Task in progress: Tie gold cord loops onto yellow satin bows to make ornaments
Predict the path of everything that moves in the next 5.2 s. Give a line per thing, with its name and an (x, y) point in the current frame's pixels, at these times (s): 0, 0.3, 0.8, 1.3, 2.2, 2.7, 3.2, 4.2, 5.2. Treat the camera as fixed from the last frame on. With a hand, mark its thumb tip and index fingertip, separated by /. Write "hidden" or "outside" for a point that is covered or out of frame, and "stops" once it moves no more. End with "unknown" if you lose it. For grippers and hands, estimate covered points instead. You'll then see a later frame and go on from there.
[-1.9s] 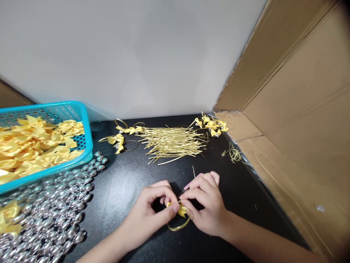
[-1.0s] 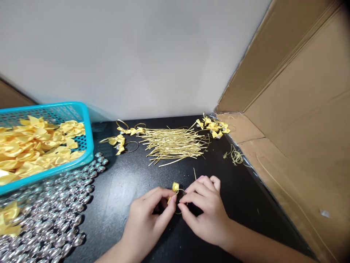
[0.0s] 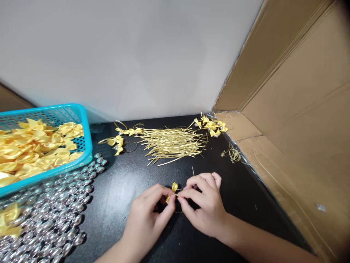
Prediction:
yellow satin bow with gold cord loop: (173, 194) (176, 196) (174, 209) (176, 201) (178, 195) (178, 193) (177, 193) (180, 208) (181, 203)
left hand: (172, 197)/(174, 204) (175, 198)/(177, 204) (175, 208)/(173, 221) (178, 199)/(174, 211) (180, 199)/(182, 201) (179, 198)/(180, 200) (177, 196)/(180, 199) (181, 201)/(181, 212) (180, 200)/(187, 204)
right hand: (182, 192)/(181, 198) (184, 191)/(180, 196) (184, 198)/(179, 203) (185, 197)/(186, 206) (185, 191)/(185, 200) (182, 192)/(183, 199) stops

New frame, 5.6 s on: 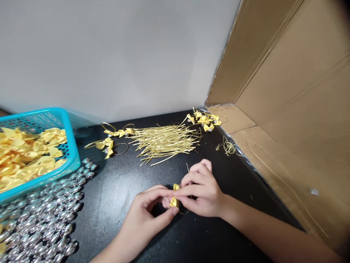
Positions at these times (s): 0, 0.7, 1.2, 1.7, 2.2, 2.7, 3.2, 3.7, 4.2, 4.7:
yellow satin bow with gold cord loop: (174, 197) (174, 194) (173, 192) (173, 191) (171, 189) (169, 188) (170, 190) (170, 188) (172, 192) (171, 194)
left hand: (177, 207)/(181, 199) (172, 198)/(177, 200) (170, 201)/(172, 194) (171, 200)/(174, 198) (172, 199)/(171, 198) (172, 199)/(170, 196) (173, 200)/(172, 200) (170, 200)/(173, 199) (173, 201)/(176, 199) (174, 203)/(176, 200)
right hand: (178, 192)/(175, 196) (177, 196)/(178, 197) (176, 192)/(177, 197) (179, 191)/(179, 196) (177, 191)/(177, 197) (174, 193)/(176, 196) (178, 193)/(175, 198) (174, 195)/(175, 202) (172, 198)/(175, 201) (171, 197)/(174, 204)

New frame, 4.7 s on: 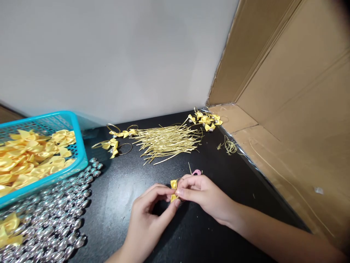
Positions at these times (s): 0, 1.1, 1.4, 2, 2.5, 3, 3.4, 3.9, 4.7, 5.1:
left hand: (177, 200)/(179, 197) (172, 196)/(177, 200) (171, 197)/(174, 201) (171, 194)/(173, 196) (171, 195)/(172, 196) (170, 197)/(173, 195) (168, 196)/(172, 196) (169, 199)/(174, 197) (173, 200)/(179, 197) (173, 199)/(178, 198)
right hand: (174, 194)/(177, 200) (179, 192)/(178, 198) (178, 191)/(177, 196) (178, 190)/(176, 196) (178, 189)/(176, 193) (179, 190)/(177, 196) (179, 193)/(177, 197) (180, 192)/(180, 197) (180, 199)/(181, 202) (176, 193)/(179, 197)

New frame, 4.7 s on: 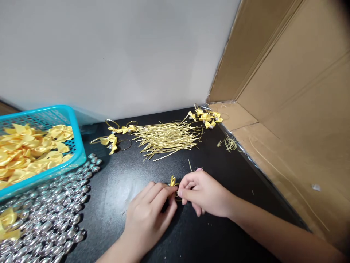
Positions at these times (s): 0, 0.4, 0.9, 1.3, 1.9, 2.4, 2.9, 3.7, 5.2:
yellow satin bow with gold cord loop: (173, 185) (173, 186) (165, 178) (167, 181) (168, 180) (166, 180) (168, 180) (169, 181) (168, 183)
pink thread snips: (198, 170) (198, 170) (184, 160) stops
left hand: (173, 196)/(178, 193) (172, 194)/(177, 194) (166, 184)/(170, 181) (169, 188)/(173, 187) (167, 187)/(171, 190) (165, 186)/(169, 188) (165, 188)/(169, 187) (165, 187)/(167, 190) (167, 190)/(171, 188)
right hand: (180, 194)/(181, 198) (175, 189)/(178, 193) (166, 180)/(170, 183) (169, 184)/(175, 189) (171, 188)/(172, 189) (173, 186)/(173, 191) stops

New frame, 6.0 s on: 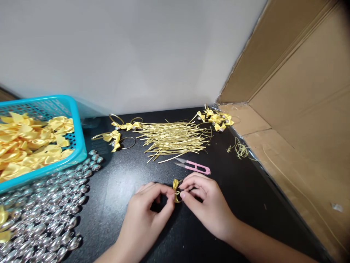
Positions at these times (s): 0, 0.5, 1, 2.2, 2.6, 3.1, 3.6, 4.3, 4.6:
yellow satin bow with gold cord loop: (176, 190) (173, 187) (176, 193) (177, 201) stops
left hand: (171, 196)/(173, 201) (167, 193)/(169, 199) (172, 200)/(178, 203) (174, 200)/(178, 207) stops
right hand: (181, 194)/(180, 193) (177, 204)/(178, 195) (175, 197)/(179, 196) (180, 197)/(180, 199) (182, 198)/(183, 201) (183, 196)/(182, 199) (181, 198)/(181, 202) stops

